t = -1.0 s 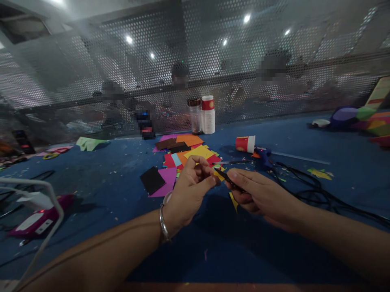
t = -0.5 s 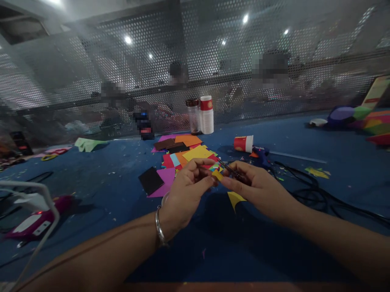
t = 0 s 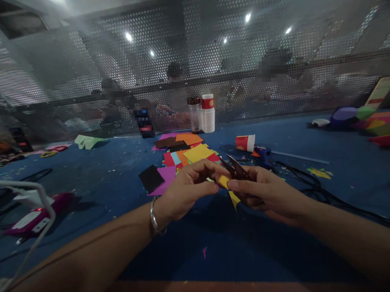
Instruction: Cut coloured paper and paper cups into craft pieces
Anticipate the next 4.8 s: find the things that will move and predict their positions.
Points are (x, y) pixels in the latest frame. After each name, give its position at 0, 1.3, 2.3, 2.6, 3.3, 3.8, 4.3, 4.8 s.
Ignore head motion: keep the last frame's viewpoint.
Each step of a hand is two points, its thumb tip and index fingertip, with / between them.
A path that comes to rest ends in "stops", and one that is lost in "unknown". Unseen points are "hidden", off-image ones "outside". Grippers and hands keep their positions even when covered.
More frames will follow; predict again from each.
small yellow paper piece: (224, 182) (224, 177) (209, 163) (208, 162) (211, 164) (218, 172) (219, 174) (220, 174)
small dark scissors: (236, 170) (242, 175) (234, 176) (234, 176) (233, 176) (232, 181) (232, 183) (232, 176)
left hand: (223, 189)/(227, 173) (229, 185)/(222, 180) (207, 167)/(206, 162) (207, 166)/(204, 161) (215, 169)/(209, 166) (222, 177)/(216, 175) stops
right hand: (224, 184)/(225, 183) (227, 179)/(230, 184) (230, 163)/(225, 189) (230, 165)/(227, 192) (230, 165)/(226, 191) (226, 167)/(232, 197) (224, 170)/(239, 197) (228, 165)/(238, 192)

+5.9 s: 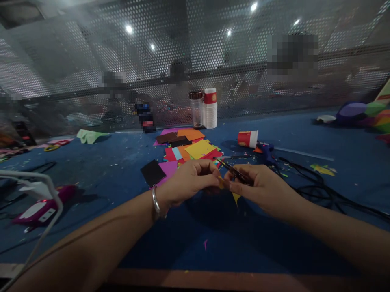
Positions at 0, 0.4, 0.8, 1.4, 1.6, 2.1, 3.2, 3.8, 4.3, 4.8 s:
small yellow paper piece: (223, 182) (218, 175) (211, 166) (214, 165) (214, 165) (215, 166) (216, 167) (216, 167) (218, 168) (223, 176)
small dark scissors: (236, 173) (235, 170) (226, 170) (226, 170) (226, 170) (226, 170) hidden hidden (241, 171) (243, 173)
left hand: (222, 184)/(220, 181) (219, 177)/(215, 174) (213, 164)/(207, 165) (214, 164)/(210, 165) (215, 165)/(209, 166) (216, 166)/(210, 167) (218, 165)/(211, 165) (217, 166)/(212, 166) (220, 168)/(212, 166) (225, 171)/(220, 176)
right hand: (221, 185)/(227, 188) (221, 178)/(229, 187) (225, 169)/(228, 188) (225, 170)/(233, 189) (225, 170)/(234, 189) (226, 170)/(236, 189) (224, 169)/(245, 185) (225, 172)/(244, 187) (222, 176)/(234, 180) (229, 178)/(232, 183)

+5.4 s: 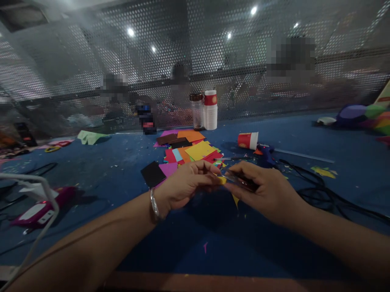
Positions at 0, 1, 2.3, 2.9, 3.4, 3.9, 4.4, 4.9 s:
small yellow paper piece: (222, 179) (220, 170) (220, 168) (219, 169) (220, 171) (221, 172) (221, 173) (223, 177)
small dark scissors: (239, 181) (228, 171) (229, 172) (227, 173) (226, 175) (228, 173) (229, 170) (240, 174)
left hand: (224, 182)/(219, 173) (215, 171)/(198, 171) (221, 172)/(206, 163) (221, 173)/(201, 165) (223, 175)/(201, 168) (224, 176)/(201, 168) (223, 176)/(204, 169) (229, 184)/(222, 182)
right hand: (227, 185)/(227, 182) (228, 173)/(240, 190) (227, 174)/(244, 191) (227, 173)/(241, 191) (226, 174)/(241, 191) (228, 174)/(247, 191) (226, 170)/(236, 187) (223, 181)/(230, 189)

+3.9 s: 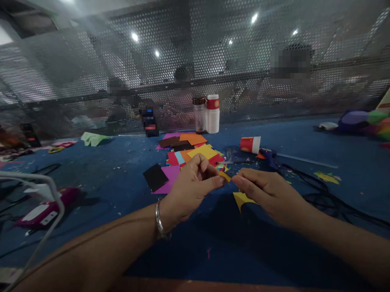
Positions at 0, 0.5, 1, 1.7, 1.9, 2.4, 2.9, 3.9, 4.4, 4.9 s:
small dark scissors: (232, 178) (232, 175) (244, 178) (231, 177) (230, 180) stops
left hand: (228, 180)/(205, 172) (227, 180)/(208, 172) (233, 189)/(226, 186) (226, 176)/(220, 178) (229, 178)/(222, 179) (232, 180)/(223, 179) stops
right hand: (232, 178)/(250, 195) (230, 175)/(239, 191) (227, 185)/(234, 193) (230, 177)/(240, 195) (230, 179)/(236, 195) (231, 180)/(243, 198) (231, 180)/(245, 197) (231, 182)/(249, 197) stops

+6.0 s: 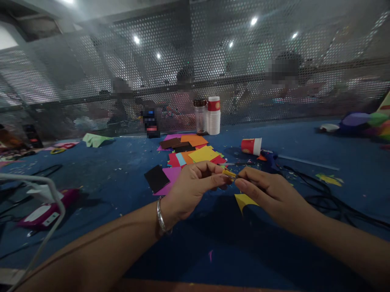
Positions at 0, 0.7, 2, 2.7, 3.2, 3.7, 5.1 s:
small yellow paper piece: (229, 174) (230, 176) (226, 172) (230, 181) (227, 181) (227, 185) (226, 174)
small dark scissors: (235, 178) (235, 179) (239, 174) (252, 181) (244, 180) (239, 180) (235, 176)
left hand: (234, 178)/(225, 176) (234, 179)/(225, 179) (231, 178)/(222, 177) (234, 186)/(223, 181) (231, 190)/(225, 175) (231, 193)/(227, 182) (228, 178)/(221, 179)
right hand: (234, 180)/(243, 195) (234, 180)/(244, 197) (235, 180)/(247, 192) (238, 182)/(243, 192) (235, 183)/(237, 192) (235, 185)/(238, 194) (235, 177)/(233, 188)

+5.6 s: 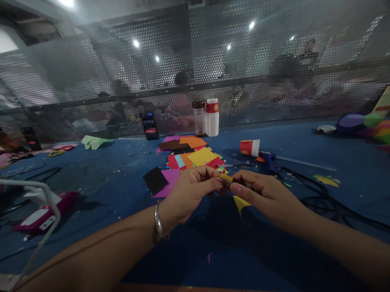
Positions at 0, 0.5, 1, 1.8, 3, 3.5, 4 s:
right hand: (229, 184)/(231, 196) (229, 186)/(241, 200) (229, 187)/(240, 201) (230, 184)/(241, 199) (230, 186)/(243, 200) stops

